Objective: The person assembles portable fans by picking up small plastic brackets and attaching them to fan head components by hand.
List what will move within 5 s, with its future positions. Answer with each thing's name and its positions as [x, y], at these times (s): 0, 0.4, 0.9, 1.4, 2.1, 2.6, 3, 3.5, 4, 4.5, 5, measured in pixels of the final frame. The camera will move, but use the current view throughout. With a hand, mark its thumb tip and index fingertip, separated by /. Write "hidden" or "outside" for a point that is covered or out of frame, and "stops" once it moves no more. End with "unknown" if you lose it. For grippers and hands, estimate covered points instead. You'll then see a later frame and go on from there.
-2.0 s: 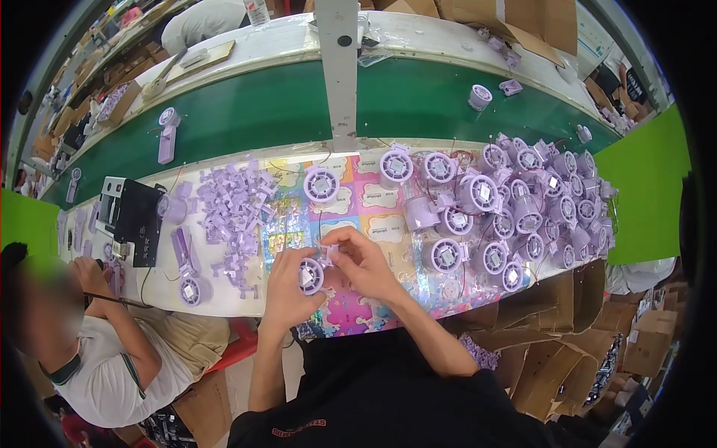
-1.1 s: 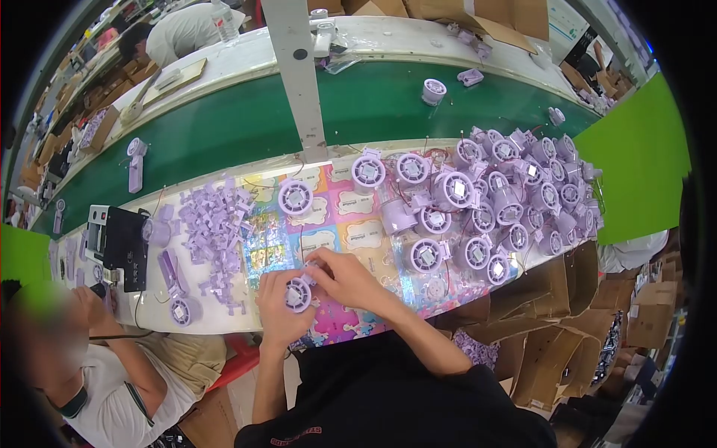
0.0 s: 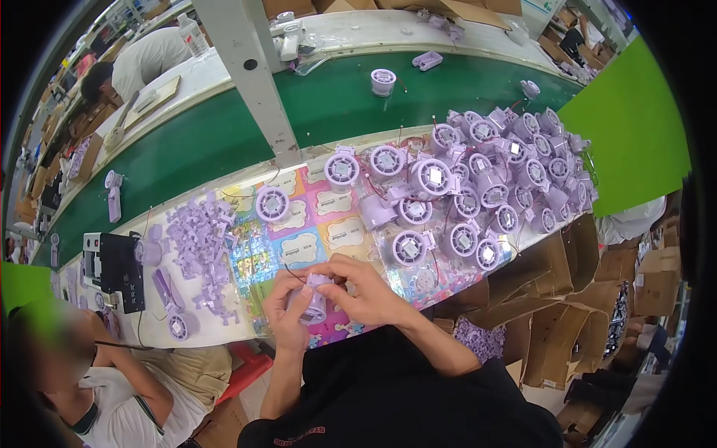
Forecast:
purple fan head with wires: [309, 305] [333, 240] [331, 224] stops
purple fan head with wires: [272, 204] [274, 204] [272, 292] [269, 303] [265, 300] [274, 308] [274, 310] [289, 300] [297, 204] stops
purple fan head with wires: [383, 82] [383, 82] [383, 82] [383, 82] [383, 82] [383, 82] [383, 82] [383, 82] [383, 82] [310, 96] [241, 118]
small purple plastic bracket: [317, 281] [335, 214] [343, 207] [350, 199] stops
small purple plastic bracket: hidden hidden hidden [228, 211] [263, 280] [269, 282] [278, 291] [283, 278] [292, 228] [301, 185] [301, 185]
left hand: [306, 290]/[308, 286] [285, 204]/[265, 189] [282, 293]/[271, 279] [277, 304]/[267, 293] [276, 303]/[250, 279] [280, 309]/[260, 290] [272, 299]/[274, 295] [274, 289]/[272, 278] [284, 273]/[280, 264] [226, 253]/[223, 248] [282, 108]/[267, 93]
right hand: [323, 288]/[310, 272] [343, 213]/[341, 204] [278, 219]/[269, 210] [240, 227]/[235, 213] [273, 279]/[255, 273] [274, 287]/[267, 273] [280, 299]/[271, 287] [286, 282]/[281, 267] [296, 177]/[293, 171] [267, 254]/[263, 243] [278, 260]/[271, 248]

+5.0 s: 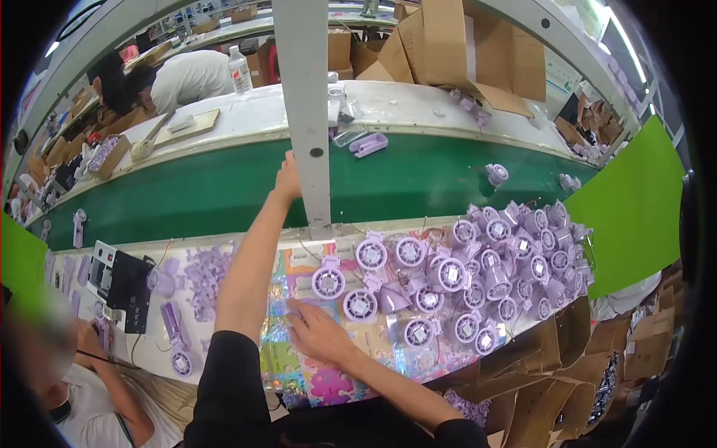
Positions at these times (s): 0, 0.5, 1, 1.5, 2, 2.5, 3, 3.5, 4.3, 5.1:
purple fan head with wires: [271, 220] [251, 219] [281, 370] [279, 377] [287, 386] [292, 392] [289, 399] [295, 405] [305, 353] [313, 367]
purple fan handle shell: [369, 144] [369, 144] [369, 144] [369, 144] [369, 144] [369, 144] [369, 144] [369, 144] [276, 152] [257, 251]
small purple plastic bracket: hidden hidden [307, 336] [297, 344] [298, 347] [300, 349] [299, 359] [306, 365] [317, 335] [327, 351]
left hand: [317, 176]/[305, 157] [261, 218]/[250, 195] [303, 355]/[287, 339] [303, 359]/[285, 348] [304, 363]/[288, 355] [307, 365]/[292, 359] [292, 364]/[291, 363] [295, 369]/[295, 372] [264, 175]/[263, 148] [246, 266]/[236, 221]
right hand: [297, 326]/[292, 314] [308, 328]/[295, 309] [308, 342]/[302, 323] [298, 344]/[295, 334] [300, 350]/[299, 338] [302, 355]/[300, 343] [301, 366]/[296, 352] [306, 374]/[301, 362] [323, 333]/[325, 326] [302, 364]/[309, 338]

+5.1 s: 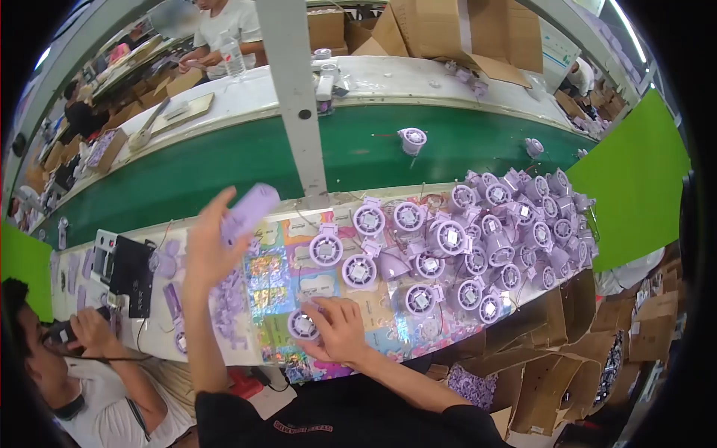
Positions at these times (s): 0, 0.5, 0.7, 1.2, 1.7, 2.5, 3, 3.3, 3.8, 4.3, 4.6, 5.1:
purple fan head with wires: [303, 325] [354, 336] [363, 335] [369, 331] [356, 329] [349, 328] [211, 284] [199, 194] [235, 143] [207, 155] stops
purple fan handle shell: [249, 213] [278, 304] [296, 315] [321, 330] [319, 335] [310, 330] [193, 315] [188, 234] [233, 172] [201, 186] stops
purple fan head with wires: [412, 140] [412, 140] [412, 140] [412, 140] [412, 140] [412, 140] [412, 140] [412, 140] [412, 140] [309, 149] [259, 158] [281, 328]
small purple plastic bracket: [327, 321] [334, 331] [340, 334] [342, 325] [332, 324] [325, 323] hidden hidden hidden hidden hidden hidden
left hand: [242, 235]/[231, 191] [292, 338]/[272, 296] [277, 328]/[288, 291] [317, 340]/[327, 306] [333, 343]/[334, 314] [323, 335]/[325, 314] [212, 310]/[206, 293] [202, 222]/[196, 215] [232, 161]/[220, 157] [323, 157]/[318, 140] [280, 173]/[279, 157] [296, 337]/[283, 300]
right hand: [302, 335]/[308, 306] [365, 358]/[340, 339] [360, 352]/[349, 330] [360, 343]/[367, 312] [362, 336]/[345, 312] [359, 334]/[338, 313] [276, 309]/[259, 288] [248, 292]/[242, 277] [250, 289]/[247, 277] [247, 294]/[248, 277] [256, 281]/[249, 266] [323, 312]/[321, 291]

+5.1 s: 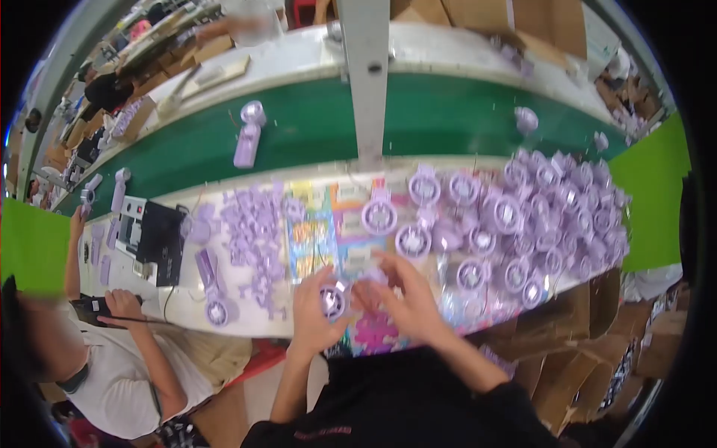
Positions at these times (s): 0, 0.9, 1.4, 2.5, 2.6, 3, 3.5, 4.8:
purple fan head with wires: [332, 300] [347, 324] [387, 321] [420, 292] stops
purple fan head with wires: [220, 312] [220, 312] [220, 312] [206, 310] [205, 320] [312, 333] [311, 337] [336, 298]
small purple plastic bracket: [375, 276] [362, 313] [395, 304] [433, 268] stops
left hand: [341, 309]/[331, 270] [356, 321]/[355, 305] [384, 312]/[387, 303] [220, 299]/[191, 295] [220, 304]/[184, 303] [325, 320]/[288, 322] [295, 316]/[300, 310] [215, 287]/[199, 283]
right hand: [377, 283]/[376, 261] [366, 322]/[363, 304] [401, 314]/[399, 298] [312, 304]/[306, 288] [312, 307]/[307, 291] [306, 307]/[301, 296] [306, 316]/[307, 314] [322, 307]/[318, 282]

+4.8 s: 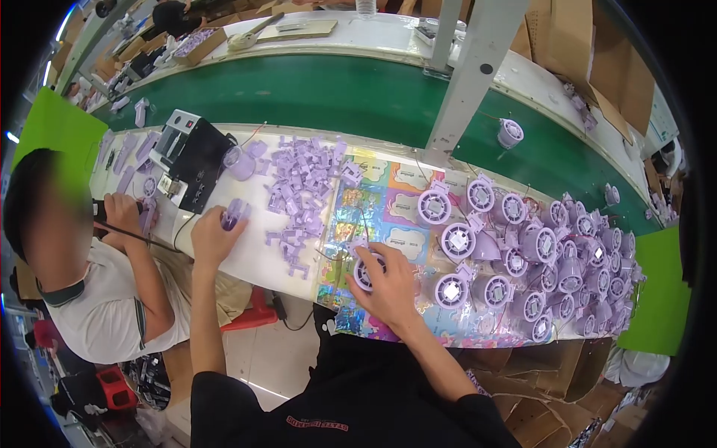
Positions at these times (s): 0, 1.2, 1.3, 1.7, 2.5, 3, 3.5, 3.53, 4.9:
purple fan head with wires: [370, 272] [387, 276] [387, 276] [385, 272] [310, 263] [230, 208] hidden hidden [233, 208]
purple fan handle shell: [234, 215] [286, 255] [289, 256] [242, 224] [215, 207] stops
purple fan head with wires: [510, 133] [510, 133] [510, 133] [510, 133] [510, 133] [510, 133] [510, 133] [510, 133] [351, 279]
small purple plastic bracket: hidden hidden hidden hidden hidden hidden [346, 176] [347, 178] [371, 162]
left hand: [242, 226]/[227, 217] [289, 267]/[286, 229] [293, 268]/[289, 230] [251, 236]/[239, 202] [222, 210]/[204, 194] [217, 214]/[201, 200] [223, 173]/[226, 159] [242, 159]/[247, 146] [351, 295]/[357, 264]
right hand: [352, 277]/[359, 250] [371, 279]/[392, 258] [372, 278]/[392, 256] [367, 276]/[388, 252] [289, 285]/[290, 251] [226, 216]/[234, 188] [349, 188]/[350, 167] [349, 187]/[351, 166] [363, 175]/[367, 154]

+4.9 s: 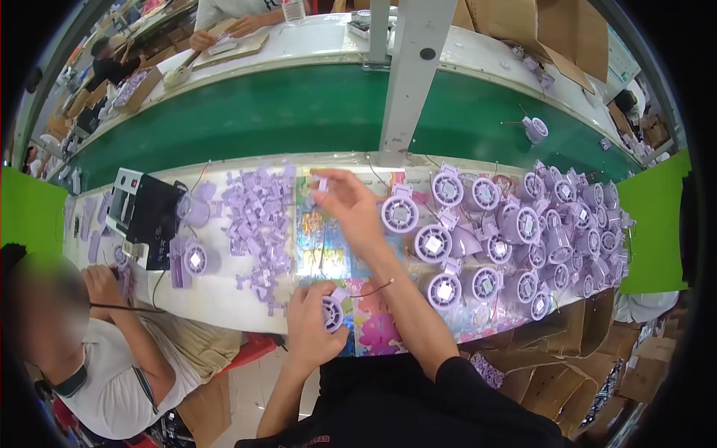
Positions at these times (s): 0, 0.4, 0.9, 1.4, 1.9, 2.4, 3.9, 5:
purple fan head with wires: [328, 312] [326, 313] [337, 323] [349, 326] [365, 346] [405, 346] [466, 204] [466, 204]
purple fan head with wires: [536, 130] [536, 130] [536, 130] [536, 130] [536, 130] [536, 130] [470, 114] [346, 315]
small purple plastic bracket: [322, 184] [339, 283] [341, 292] [357, 313] [363, 328] [394, 318] hidden hidden
left hand: [335, 324]/[332, 293] [340, 319]/[325, 279] [344, 325]/[340, 301] [343, 318]/[342, 307] [348, 331]/[348, 324] [366, 323]/[373, 311] [343, 278]/[348, 277] [353, 312]/[335, 282]
right hand: [316, 200]/[316, 176] [350, 289]/[333, 268] [346, 295]/[338, 283] [358, 325]/[357, 303] [366, 340]/[360, 317] [403, 328]/[396, 309] [470, 124]/[467, 101] [323, 209]/[315, 191]

